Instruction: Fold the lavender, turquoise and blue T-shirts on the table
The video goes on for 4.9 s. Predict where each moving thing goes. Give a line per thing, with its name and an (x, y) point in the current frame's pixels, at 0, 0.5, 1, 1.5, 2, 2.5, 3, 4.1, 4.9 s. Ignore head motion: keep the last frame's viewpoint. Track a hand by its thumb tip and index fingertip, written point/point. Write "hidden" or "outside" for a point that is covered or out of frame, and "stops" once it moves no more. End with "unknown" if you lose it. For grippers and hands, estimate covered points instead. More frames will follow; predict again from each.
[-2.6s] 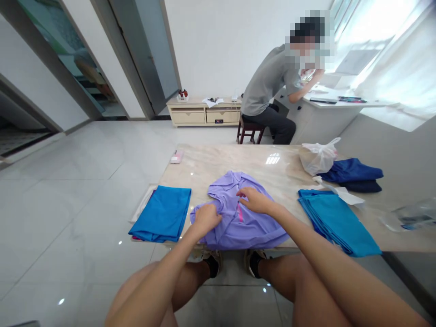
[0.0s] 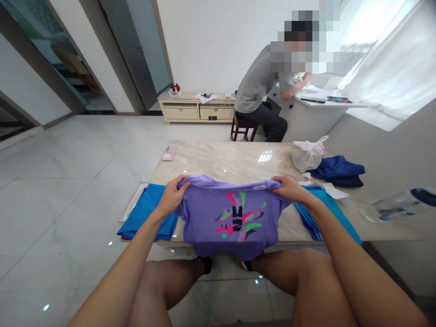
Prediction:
lavender T-shirt: (230, 216) (235, 208) (235, 210) (235, 210) (236, 211) (239, 213) (239, 212) (238, 211) (242, 212)
left hand: (192, 183)/(194, 180) (218, 219)/(213, 206) (194, 190)/(190, 186) (188, 192)/(185, 195) (192, 186)/(193, 184) (220, 187)/(222, 184) (223, 197)/(222, 194) (216, 202)/(218, 202) (229, 183)/(229, 184)
right hand: (269, 190)/(268, 189) (251, 207)/(257, 196) (267, 194)/(270, 192) (267, 197)/(271, 199) (265, 199)/(268, 197) (265, 199)/(267, 199) (258, 194)/(257, 193) (256, 190)/(255, 190) (269, 200)/(266, 200)

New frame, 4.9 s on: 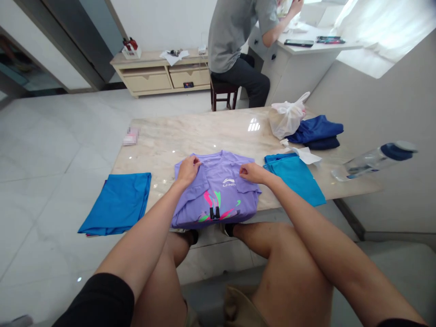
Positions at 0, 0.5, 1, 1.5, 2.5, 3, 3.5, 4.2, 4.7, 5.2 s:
lavender T-shirt: (215, 191) (215, 191) (213, 192) (213, 192) (211, 195) (210, 199) (201, 187) (193, 170) (195, 193) (193, 190)
left hand: (199, 163)/(200, 164) (192, 194)/(193, 174) (189, 186)/(189, 173) (187, 172)/(179, 168) unknown
right hand: (242, 175)/(240, 175) (238, 186)/(239, 187) (229, 173)/(232, 176) (228, 170)/(231, 163) (237, 171)/(236, 163) (231, 172)/(233, 171) (225, 143)/(224, 142) (221, 116)/(216, 112) (239, 201)/(230, 190) (230, 201)/(226, 202)

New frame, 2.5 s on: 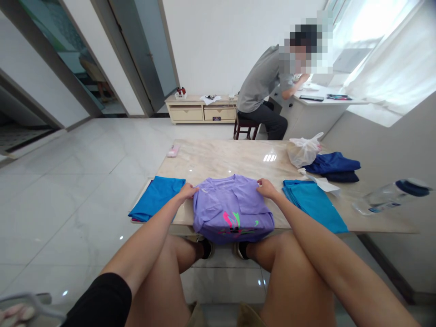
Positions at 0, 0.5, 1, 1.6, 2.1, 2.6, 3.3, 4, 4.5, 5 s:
lavender T-shirt: (232, 209) (232, 210) (225, 198) (220, 182) (221, 200) (219, 198) (221, 199) stops
right hand: (257, 189)/(256, 183) (252, 189)/(253, 189) (249, 164)/(248, 163) (248, 143)/(245, 140) (260, 215)/(251, 204) (251, 213)/(247, 214) (258, 191)/(257, 191) (250, 175)/(250, 177) (247, 182)/(248, 187) (244, 175)/(248, 173)

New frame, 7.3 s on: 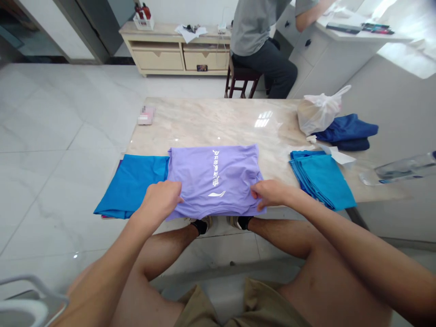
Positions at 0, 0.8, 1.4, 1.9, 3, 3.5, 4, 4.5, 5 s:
lavender T-shirt: (215, 181) (215, 180) (218, 183) (217, 182) (206, 187) (200, 187) stops
right hand: (256, 206)/(255, 200) (249, 201)/(248, 201) (270, 166)/(269, 169) (258, 163)/(262, 173) (217, 148)/(222, 140) (195, 148)/(195, 149) (207, 161)/(208, 165) (187, 170)/(172, 159) (208, 159)/(205, 155)

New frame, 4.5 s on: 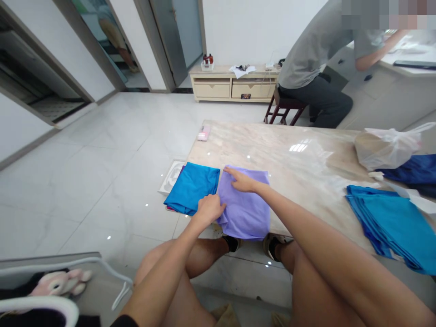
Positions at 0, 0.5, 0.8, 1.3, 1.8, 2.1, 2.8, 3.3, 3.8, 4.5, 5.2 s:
lavender T-shirt: (245, 204) (242, 202) (241, 202) (250, 202) (271, 186) (268, 174) (264, 175) (267, 174) (270, 192) (262, 205) (260, 190)
left hand: (224, 203)/(218, 204) (222, 196)/(221, 189) (228, 189)/(227, 187) (252, 183)/(241, 183) (269, 163)/(255, 164) (261, 161)/(250, 164) (258, 162)/(248, 159) (248, 161)/(240, 163) (244, 169)/(236, 171) (248, 191)/(244, 182) (259, 191)/(261, 188)
right hand: (233, 182)/(221, 171) (253, 176)/(249, 172) (269, 193)/(272, 194) (274, 184)/(279, 190) (317, 158)/(306, 165) (318, 156)/(308, 163) (311, 165)/(309, 156) (313, 165)/(310, 163) (304, 164)/(302, 162) (285, 195)/(293, 196) (284, 178)/(284, 178)

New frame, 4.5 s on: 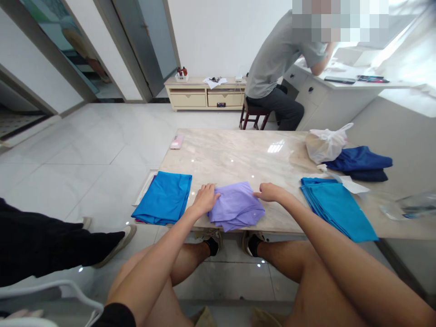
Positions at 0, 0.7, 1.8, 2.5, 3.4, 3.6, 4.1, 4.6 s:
lavender T-shirt: (236, 205) (231, 192) (166, 178) (159, 200) (157, 202) (154, 200) (158, 195) (158, 195)
left hand: (219, 193)/(216, 186) (225, 192)/(228, 189) (150, 185)/(146, 182) (176, 185)/(170, 182) (176, 188)/(175, 177) (182, 186)/(182, 181) (242, 200)/(238, 195) (288, 205)/(280, 199)
right hand: (253, 194)/(260, 194) (248, 178)/(250, 178) (219, 184)/(216, 185) (228, 189)/(228, 192) (234, 192)/(233, 193) (237, 193)/(236, 192) (260, 199)/(257, 194) (315, 197)/(317, 191)

